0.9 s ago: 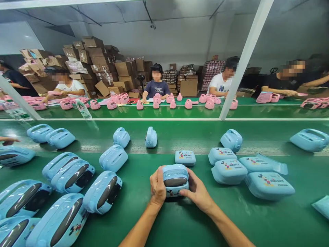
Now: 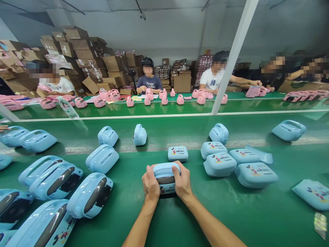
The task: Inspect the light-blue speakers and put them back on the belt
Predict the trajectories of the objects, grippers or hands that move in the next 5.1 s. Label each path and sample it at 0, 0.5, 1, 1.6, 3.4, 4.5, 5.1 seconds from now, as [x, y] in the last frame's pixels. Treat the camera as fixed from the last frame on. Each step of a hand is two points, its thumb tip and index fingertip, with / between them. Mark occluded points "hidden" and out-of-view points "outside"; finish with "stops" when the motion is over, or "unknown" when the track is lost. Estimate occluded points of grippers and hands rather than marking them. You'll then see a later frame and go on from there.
light-blue speaker with handle: [166, 178] [167, 179] [161, 171] [166, 168] [146, 129] stops
light-blue speaker with handle: [218, 134] [218, 134] [218, 134] [218, 134] [218, 134] [154, 171] [139, 160]
left hand: [150, 163]/[162, 168] [169, 178]/[166, 161] [157, 162]/[160, 165] [159, 182]/[162, 162] [146, 161]/[148, 156] [164, 181]/[153, 158] [152, 165]/[142, 153]
right hand: [173, 166]/[170, 171] [182, 155]/[175, 167] [175, 161]/[166, 167] [172, 188]/[170, 163] [174, 122]/[176, 121] [163, 148]/[160, 145] [179, 160]/[170, 153]

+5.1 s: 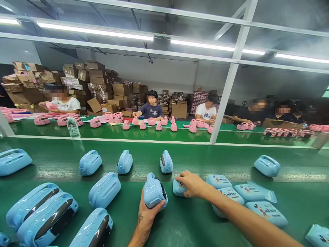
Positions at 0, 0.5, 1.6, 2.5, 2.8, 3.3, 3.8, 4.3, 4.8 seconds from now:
light-blue speaker with handle: [155, 192] [158, 193] [172, 205] [176, 205] [180, 207] [176, 216] [176, 218] [175, 219] [172, 212]
light-blue Mickey cover panel: [179, 187] [180, 189] [166, 209] [163, 212] [168, 214] [183, 224] [185, 224] [183, 226] [175, 214]
left hand: [163, 198]/[150, 183] [158, 199]/[156, 188] [160, 207]/[167, 201] [156, 203]/[168, 200] [162, 207]/[173, 202] [177, 216]/[171, 196] [179, 215]/[172, 197] [181, 215]/[173, 199] [170, 206]/[166, 193]
right hand: [188, 194]/[178, 185] [181, 193]/[175, 178] [172, 224]/[172, 195] [183, 228]/[177, 210] [180, 244]/[182, 200] outside/[177, 203] outside/[178, 204] outside/[177, 205] [178, 234]/[184, 190]

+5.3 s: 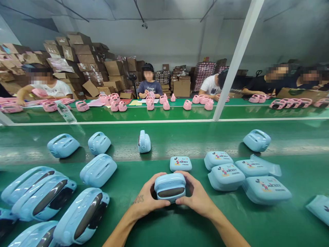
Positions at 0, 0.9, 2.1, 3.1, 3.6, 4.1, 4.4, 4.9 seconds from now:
light-blue speaker with handle: [170, 187] [170, 189] [160, 148] [161, 140] stops
light-blue speaker with handle: [257, 141] [257, 141] hidden [238, 138] [203, 139] [163, 186] [143, 178] [142, 179]
light-blue Mickey cover panel: [172, 199] [173, 199] [169, 149] hidden hidden hidden hidden hidden
left hand: [170, 203]/[166, 175] [171, 211]/[167, 173] [153, 183]/[157, 180] unknown
right hand: [175, 203]/[175, 174] [186, 188]/[178, 172] [172, 134]/[174, 133] [241, 133]/[244, 131] [207, 136]/[205, 131] [179, 158]/[176, 146] [179, 170]/[169, 159] [176, 174]/[170, 157]

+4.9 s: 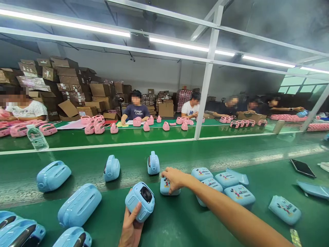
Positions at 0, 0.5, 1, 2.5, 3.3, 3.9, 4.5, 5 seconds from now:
light-blue speaker with handle: [140, 202] [150, 208] [152, 211] [158, 221] [157, 220] [161, 211] [166, 213] [163, 211]
light-blue Mickey cover panel: [169, 185] [164, 205] [163, 208] [169, 220] [167, 221] [159, 215] [167, 228] [165, 227]
left hand: [143, 204]/[137, 192] [151, 209]/[144, 192] [154, 216]/[147, 193] [163, 218]/[156, 197] [160, 214]/[155, 199] [154, 226]/[152, 195] [166, 236]/[163, 203] [160, 231]/[160, 201]
right hand: [169, 197]/[161, 180] [163, 207]/[159, 190] [156, 223]/[156, 197] outside/[163, 206] outside/[160, 206] [171, 214]/[166, 191] [170, 229]/[166, 201] [172, 231]/[166, 195]

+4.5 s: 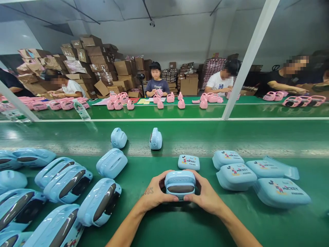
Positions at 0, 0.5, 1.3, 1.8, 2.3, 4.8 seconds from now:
light-blue speaker with handle: [180, 185] [177, 182] [176, 180] [175, 182] [176, 184] [189, 199]
left hand: [179, 203]/[177, 175] [173, 197]/[174, 172] [174, 189]/[166, 167] [179, 192]/[171, 169] [182, 199]/[170, 171] [194, 217]/[186, 184]
right hand: [183, 198]/[181, 174] [185, 201]/[181, 168] [180, 195]/[185, 165] [180, 200]/[181, 173] [184, 203]/[178, 174] unknown

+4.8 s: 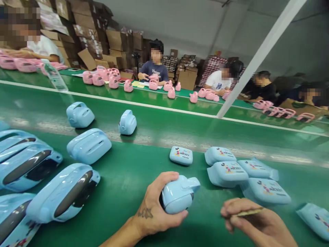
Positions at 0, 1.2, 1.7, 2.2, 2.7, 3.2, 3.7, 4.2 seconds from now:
small yellowish blade tool: hidden [198, 198] [197, 191] [199, 204] [203, 190] [200, 197] [199, 201] [216, 199]
left hand: [181, 213]/[178, 178] [189, 221]/[185, 183] [187, 217]/[185, 182] [192, 220]/[184, 183] [189, 216]/[183, 182] [190, 214]/[183, 182] [187, 208]/[180, 180] [184, 207]/[180, 180]

